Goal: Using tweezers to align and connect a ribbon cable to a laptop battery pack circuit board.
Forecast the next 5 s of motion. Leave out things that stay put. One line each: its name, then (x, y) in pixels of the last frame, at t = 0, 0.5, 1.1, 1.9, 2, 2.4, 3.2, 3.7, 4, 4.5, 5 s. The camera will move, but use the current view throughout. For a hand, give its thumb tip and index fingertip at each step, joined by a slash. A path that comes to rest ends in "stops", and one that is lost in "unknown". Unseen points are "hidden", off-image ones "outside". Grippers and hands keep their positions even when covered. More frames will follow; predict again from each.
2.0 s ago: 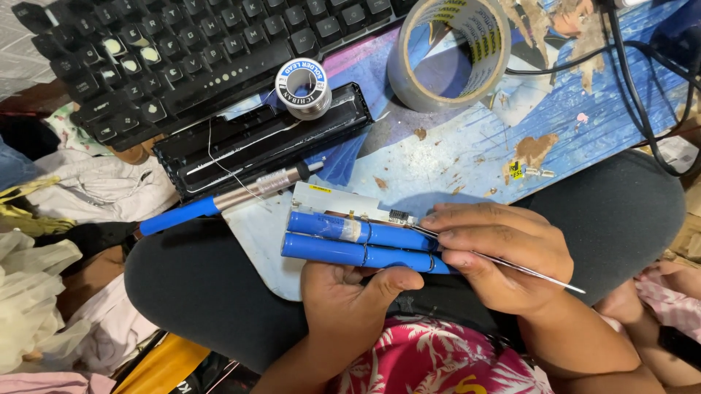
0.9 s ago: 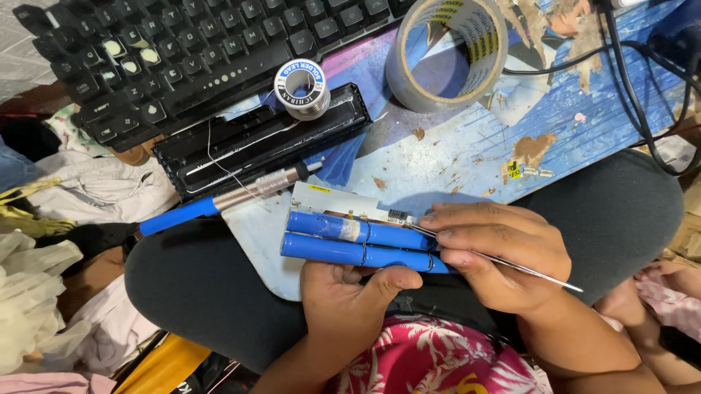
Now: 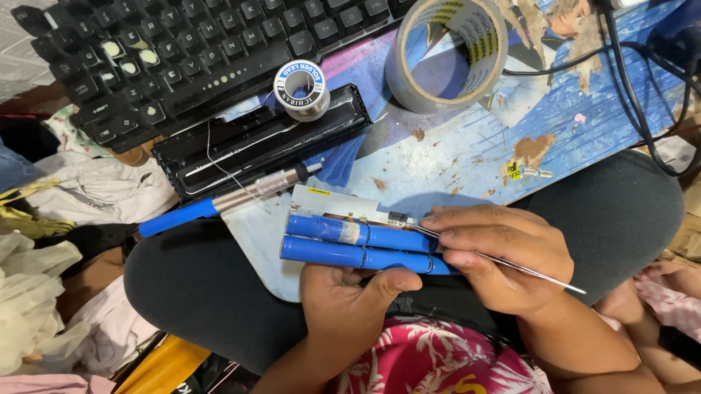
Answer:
pink tweezers: (498, 260) (500, 260) (499, 261) (496, 260) (496, 260) (498, 262) (503, 262) (512, 262) (517, 254) (516, 251) (510, 269)
left hand: (412, 277)/(390, 253) (412, 277)/(391, 244) (413, 277)/(393, 248) (413, 277)/(393, 246) (416, 277)/(392, 252) (416, 279)/(388, 254) (413, 275)/(393, 245) (402, 270)/(370, 227) (402, 270)/(377, 223) (403, 272)/(376, 236) (398, 260)/(368, 219)
right hand: (452, 254)/(442, 238) (453, 254)/(443, 239) (453, 254)/(443, 239) (450, 257)/(441, 241) (449, 257)/(440, 241) (450, 260)/(443, 243) (457, 257)/(447, 242) (470, 260)/(455, 244) (475, 254)/(458, 240) (469, 249)/(455, 240) (468, 272)/(451, 258)

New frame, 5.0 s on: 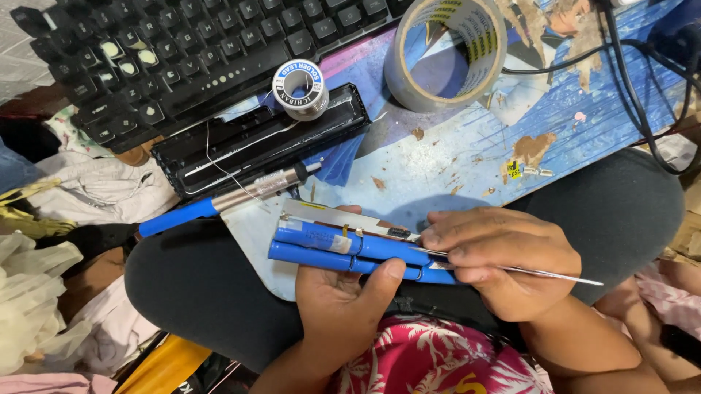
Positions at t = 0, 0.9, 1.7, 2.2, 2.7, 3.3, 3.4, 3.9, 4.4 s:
pink tweezers: (508, 268) (501, 265) (505, 252) (503, 246) (501, 244) (499, 238) (498, 233) (502, 228) (507, 241)
left hand: (397, 260)/(367, 219) (390, 264)/(361, 219) (391, 259)/(377, 243) (392, 261)/(375, 248) (392, 260)/(369, 249) (392, 262)/(370, 241) (394, 260)/(370, 241) (393, 263)/(359, 217) (396, 262)/(378, 236)
right hand: (467, 272)/(450, 258) (459, 269)/(443, 254) (463, 254)/(447, 244) (461, 251)/(448, 241) (461, 247)/(448, 240) (463, 244)/(449, 236) (463, 241)/(450, 235) (469, 235)/(456, 230) (471, 245)/(455, 239)

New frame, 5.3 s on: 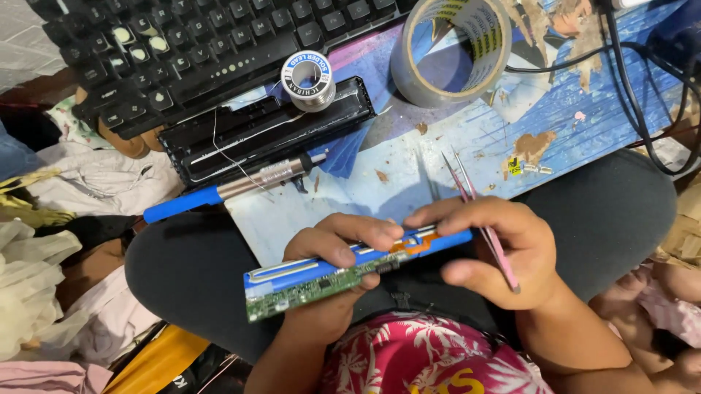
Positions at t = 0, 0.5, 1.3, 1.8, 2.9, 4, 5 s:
blue battery pack with circuit board: (359, 266) (367, 243) (367, 238) (364, 238) (350, 225) stops
pink tweezers: (484, 223) (521, 240) (518, 238) (509, 233) (462, 274) (450, 272) (449, 273)
left hand: (375, 275)/(351, 263) (380, 263)/(348, 183) (381, 265)/(352, 176) (384, 266)/(356, 191) (363, 246)/(344, 197) (355, 250)/(340, 200) (354, 251)/(339, 199)
right hand: (449, 274)/(442, 228) (451, 260)/(467, 266) (458, 259)/(472, 260) (452, 251)/(465, 257) (431, 274)/(433, 255) (427, 269)/(424, 263) (428, 270)/(421, 264)

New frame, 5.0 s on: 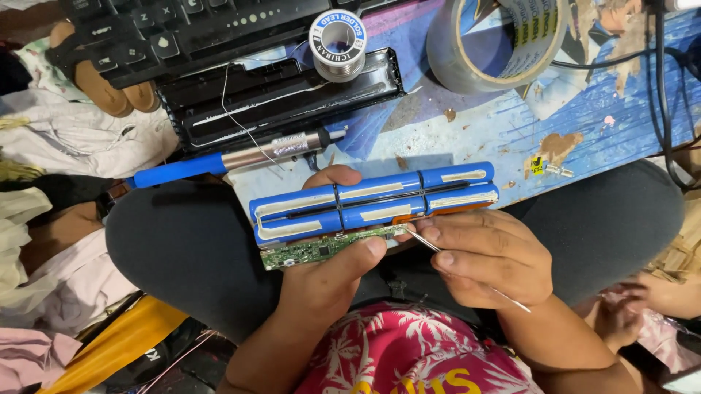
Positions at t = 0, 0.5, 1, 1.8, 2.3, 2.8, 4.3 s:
pink tweezers: (468, 270) (471, 271) (473, 268) (474, 269) (476, 267) (479, 264) (483, 259)
right hand: (444, 265)/(440, 258) (446, 265)/(443, 260) (449, 259)/(444, 258) (448, 262)/(442, 257) (455, 262)/(445, 255) (452, 258)/(451, 247) (455, 252)/(454, 240)

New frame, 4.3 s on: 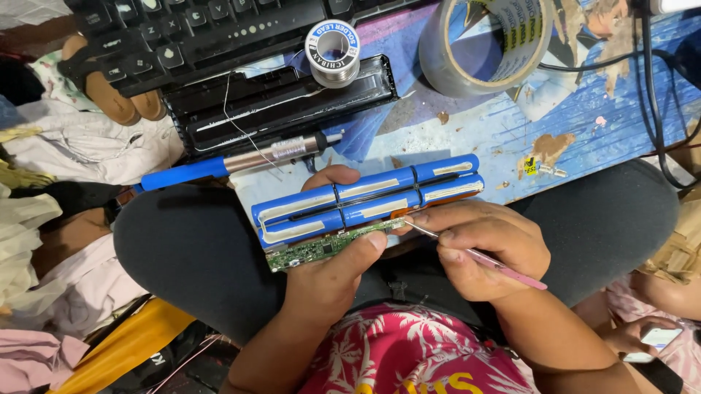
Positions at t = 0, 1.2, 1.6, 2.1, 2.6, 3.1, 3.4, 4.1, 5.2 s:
pink tweezers: (475, 255) (496, 247) (505, 254) (477, 270) (467, 268) (463, 261) (464, 261) (462, 260) (467, 264)
right hand: (448, 248)/(447, 238) (472, 268)/(463, 237) (532, 329)/(499, 255) (462, 271)/(465, 249) (445, 267)/(443, 254) (441, 257)/(442, 245) (442, 254)/(444, 244) (440, 253)/(441, 243) (452, 265)/(450, 254)

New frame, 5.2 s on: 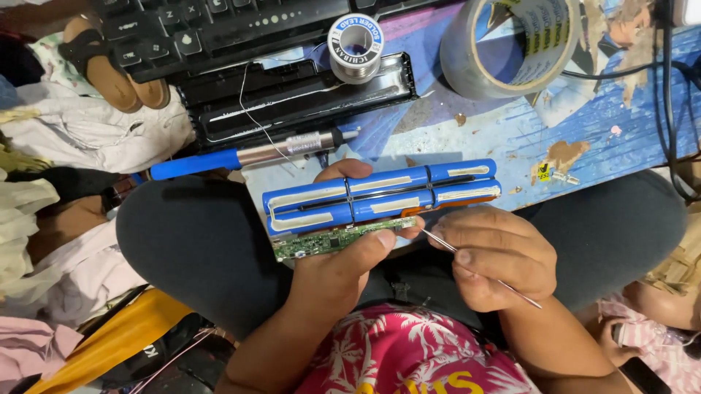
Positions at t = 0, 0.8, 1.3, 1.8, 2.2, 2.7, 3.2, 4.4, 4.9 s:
blue battery pack with circuit board: (377, 202) (378, 203) (377, 204) (376, 204) (375, 205) (375, 205) (376, 204) (380, 210) (404, 231)
pink tweezers: (481, 268) (478, 265) (478, 265) (476, 264) (476, 264) (475, 264) (474, 263) (511, 228) (553, 215)
left hand: (387, 232)/(373, 175) (387, 232)/(373, 176) (388, 232)/(372, 177) (387, 233)/(374, 177) (386, 234)/(372, 177) (386, 236)/(374, 178) (386, 237)/(373, 175) (386, 239)/(378, 178) (407, 242)/(395, 213)
right hand: (466, 269)/(463, 258) (461, 266)/(456, 255) (460, 264)/(456, 254) (460, 264)/(454, 255) (460, 267)/(453, 254) (457, 264)/(453, 255) (458, 263)/(454, 255) (467, 228)/(480, 220) (507, 227)/(520, 200)

